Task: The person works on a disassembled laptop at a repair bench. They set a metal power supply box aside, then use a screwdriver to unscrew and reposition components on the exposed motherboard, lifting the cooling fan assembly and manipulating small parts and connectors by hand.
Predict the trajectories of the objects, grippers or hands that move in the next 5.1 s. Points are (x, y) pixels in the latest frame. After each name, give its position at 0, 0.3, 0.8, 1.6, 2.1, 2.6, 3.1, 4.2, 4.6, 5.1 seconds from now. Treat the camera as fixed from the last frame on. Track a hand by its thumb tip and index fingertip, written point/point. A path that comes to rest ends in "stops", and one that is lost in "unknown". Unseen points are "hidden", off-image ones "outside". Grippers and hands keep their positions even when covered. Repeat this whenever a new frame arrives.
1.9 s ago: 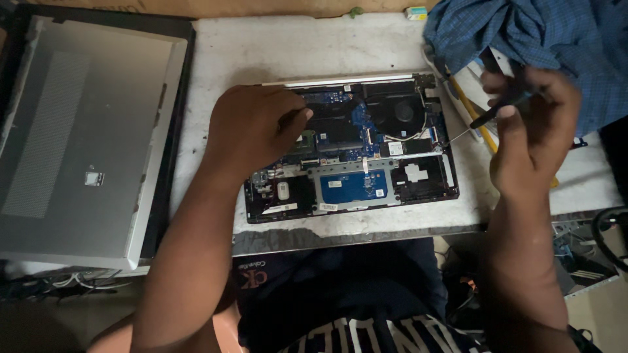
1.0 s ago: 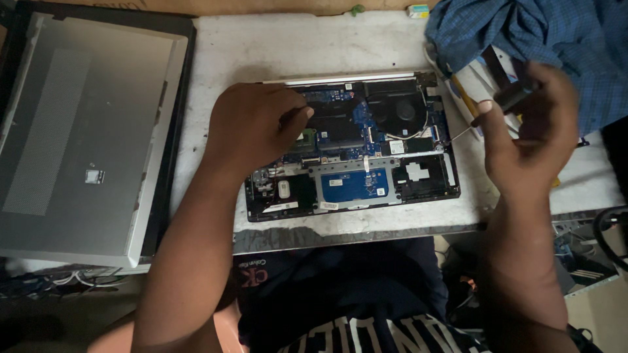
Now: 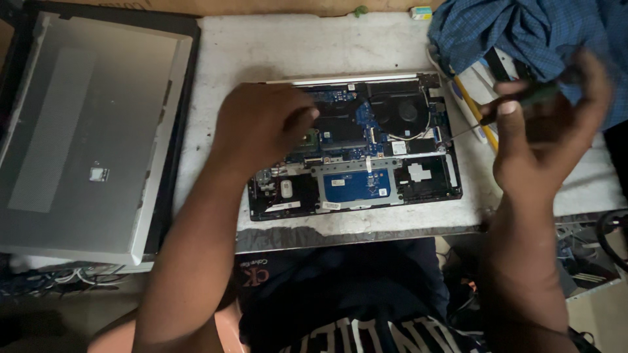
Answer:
dark green-handled screwdriver: (508, 107) (476, 111) (434, 115) (464, 126) (456, 131) (453, 135) (505, 133) (494, 111) (492, 100) (490, 100)
left hand: (317, 115)/(304, 118) (354, 161)/(351, 145) (340, 154)/(336, 149) (354, 170)/(355, 165) (360, 167)/(353, 163) (204, 134)/(203, 136) (185, 138)/(186, 145) (314, 134)/(313, 130) stops
right hand: (507, 113)/(575, 76) (469, 121)/(539, 86) (428, 133)/(481, 92) (461, 142)/(510, 106) (456, 128)/(479, 111) (450, 130)/(452, 116) (505, 132)/(516, 129) (483, 117)/(535, 88) (485, 108)/(544, 81) (481, 105)/(539, 77)

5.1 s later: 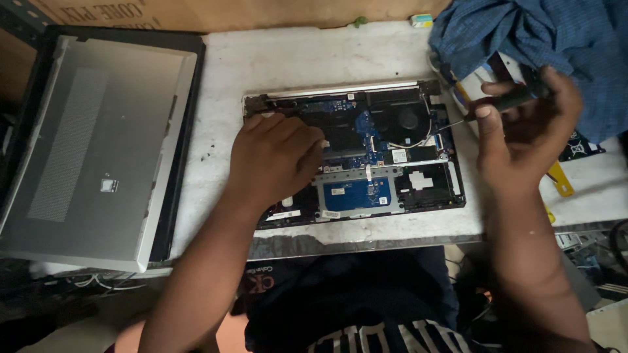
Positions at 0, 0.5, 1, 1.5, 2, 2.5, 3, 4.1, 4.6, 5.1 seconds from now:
dark green-handled screwdriver: (494, 107) (482, 104) (473, 95) (473, 100) (467, 105) (477, 103) (472, 104) (469, 97) (472, 106) (478, 97)
right hand: (485, 112)/(544, 83) (486, 93)/(521, 72) (490, 65)/(506, 52) (496, 72)/(509, 55) (493, 77)/(502, 56) (501, 73)/(510, 56) (487, 84)/(528, 73) (485, 86)/(509, 63) (476, 91)/(520, 66) (489, 81)/(523, 54)

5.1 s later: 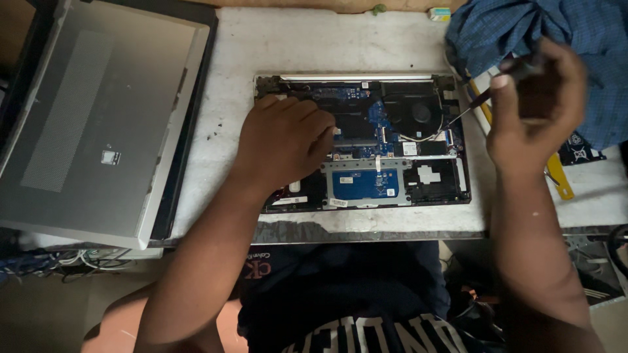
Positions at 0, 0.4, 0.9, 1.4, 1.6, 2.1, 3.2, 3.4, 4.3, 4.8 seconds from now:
right hand: (502, 79)/(538, 54) (505, 81)/(539, 54) (505, 86)/(549, 61) (508, 81)/(546, 63) (516, 78)/(543, 60) (510, 82)/(545, 65) (521, 77)/(539, 56) (494, 82)/(533, 54) (511, 81)/(546, 67) (498, 82)/(540, 52)

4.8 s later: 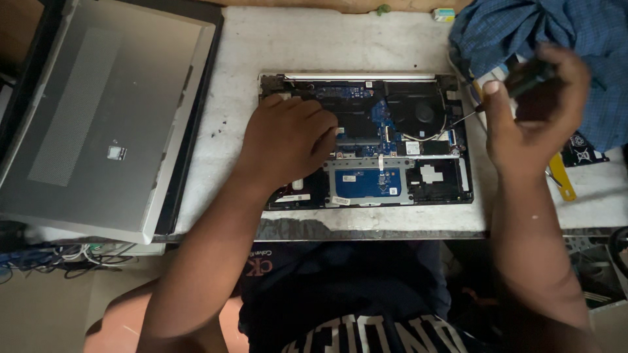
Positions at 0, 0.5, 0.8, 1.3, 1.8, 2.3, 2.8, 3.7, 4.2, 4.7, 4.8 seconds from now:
dark green-handled screwdriver: (498, 98) (494, 97) (487, 89) (494, 91) (474, 114) (462, 126) (463, 127) (421, 159) (401, 172) (451, 166) (490, 157)
left hand: (331, 131)/(327, 128) (331, 132)/(328, 128) (331, 131)/(327, 129) (332, 132)/(326, 130) (331, 133)/(326, 130) (331, 132)/(326, 129) (331, 133)/(325, 130) (366, 169)/(381, 165) (342, 170)/(343, 161) (241, 141)/(236, 133) (216, 134)/(213, 129)
right hand: (501, 82)/(544, 52) (512, 83)/(541, 54) (510, 83)/(526, 59) (522, 83)/(536, 65) (458, 130)/(467, 115) (454, 139)/(463, 113) (456, 139)/(464, 115) (389, 165)/(388, 166) (376, 186)/(356, 164) (441, 168)/(412, 160) (485, 150)/(463, 152)

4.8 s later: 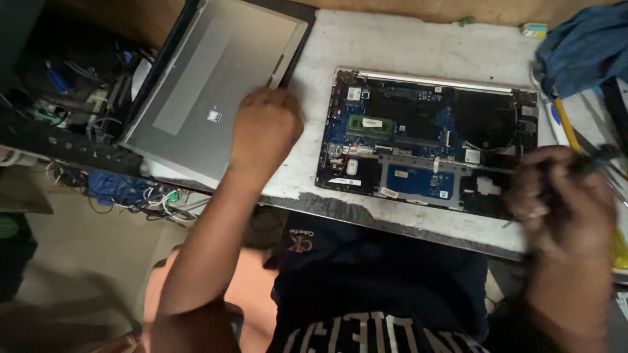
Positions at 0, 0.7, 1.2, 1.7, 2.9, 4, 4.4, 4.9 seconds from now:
dark green-handled screwdriver: (564, 182) outside (627, 64) (613, 72) (597, 71) (584, 71) (596, 69) (592, 66)
left hand: (292, 117)/(290, 113) (320, 115)/(313, 114) (387, 70)/(386, 71) (390, 81)/(384, 84) (393, 86)/(385, 88) (395, 88)/(386, 91) stops
right hand: (559, 173)/(533, 173) outside (587, 69)/outside (580, 91)/outside (581, 72)/outside (595, 60)/(627, 35) (580, 58)/outside (584, 56)/outside

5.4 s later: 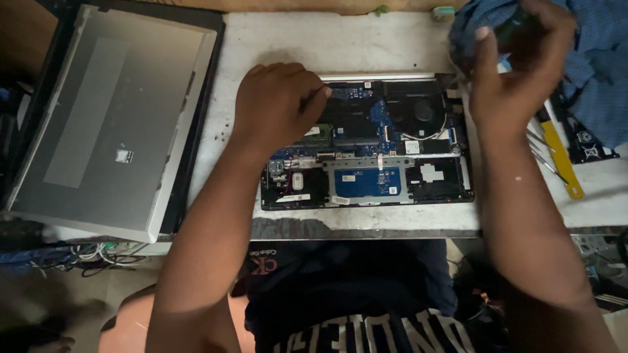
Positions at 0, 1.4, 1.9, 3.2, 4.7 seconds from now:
right hand: (487, 32)/(526, 5) (483, 34)/(519, 6) (498, 37)/(525, 3) (477, 38)/(517, 5) (496, 41)/(530, 9)

